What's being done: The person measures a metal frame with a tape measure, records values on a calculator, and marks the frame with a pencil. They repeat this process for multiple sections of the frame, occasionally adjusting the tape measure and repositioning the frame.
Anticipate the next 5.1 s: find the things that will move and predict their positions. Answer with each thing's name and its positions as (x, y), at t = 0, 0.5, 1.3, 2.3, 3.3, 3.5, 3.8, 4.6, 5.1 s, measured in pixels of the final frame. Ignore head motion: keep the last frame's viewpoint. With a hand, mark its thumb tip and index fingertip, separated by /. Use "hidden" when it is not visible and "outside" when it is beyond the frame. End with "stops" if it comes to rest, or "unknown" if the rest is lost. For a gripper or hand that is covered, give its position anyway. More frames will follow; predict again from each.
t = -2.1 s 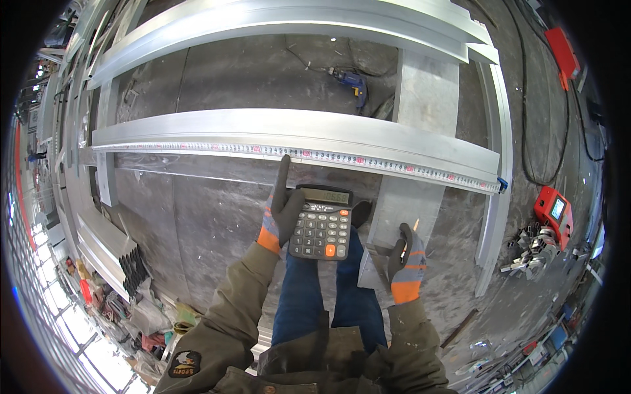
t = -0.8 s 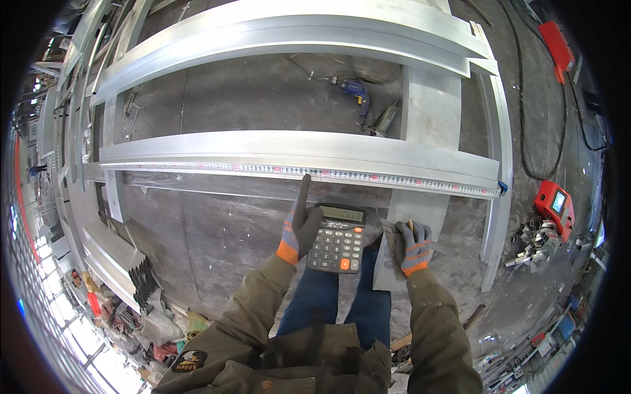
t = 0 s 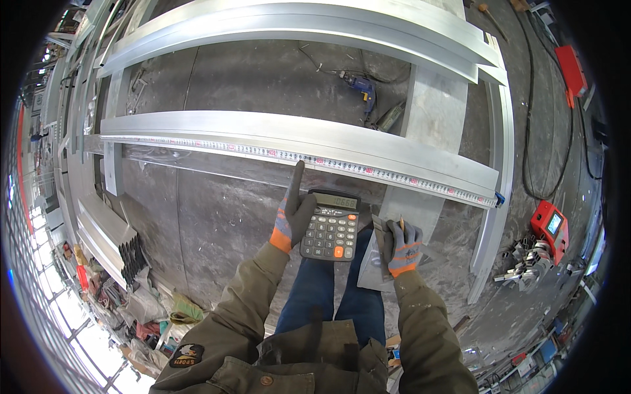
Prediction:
black calculator with orange keys: (330, 227) (331, 227) (325, 224) (329, 228) (341, 233) stops
wooden pencil: (402, 227) (401, 228) (405, 235) hidden (373, 191) (370, 194) (370, 194) (394, 185) (375, 192)
left hand: (310, 200)/(298, 164) (312, 199)/(297, 163) (310, 200)/(300, 163) (307, 203)/(305, 172) (330, 200)/(330, 167) stops

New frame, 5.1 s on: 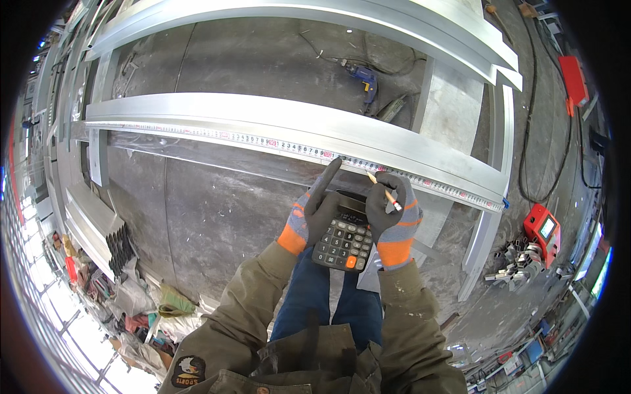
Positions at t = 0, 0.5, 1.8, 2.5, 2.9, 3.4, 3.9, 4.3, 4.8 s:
wooden pencil: (385, 191) (380, 192) (378, 193) (378, 192) (377, 192) (384, 206) (424, 241) (411, 228) (411, 224)
left hand: (332, 197)/(334, 160) (333, 200)/(337, 165) (333, 199)/(336, 164) (333, 200)/(336, 164) (332, 200)/(335, 164) (332, 197)/(333, 161) (330, 195)/(327, 159) (327, 190)/(321, 155) (330, 189)/(326, 155)
right hand: (379, 186)/(381, 179) (372, 188)/(376, 179) (368, 192)/(374, 181) (371, 187)/(374, 178) (370, 188)/(374, 179) (375, 199)/(379, 190) (417, 232)/(418, 221) (401, 230)/(404, 219) (400, 229)/(404, 215)

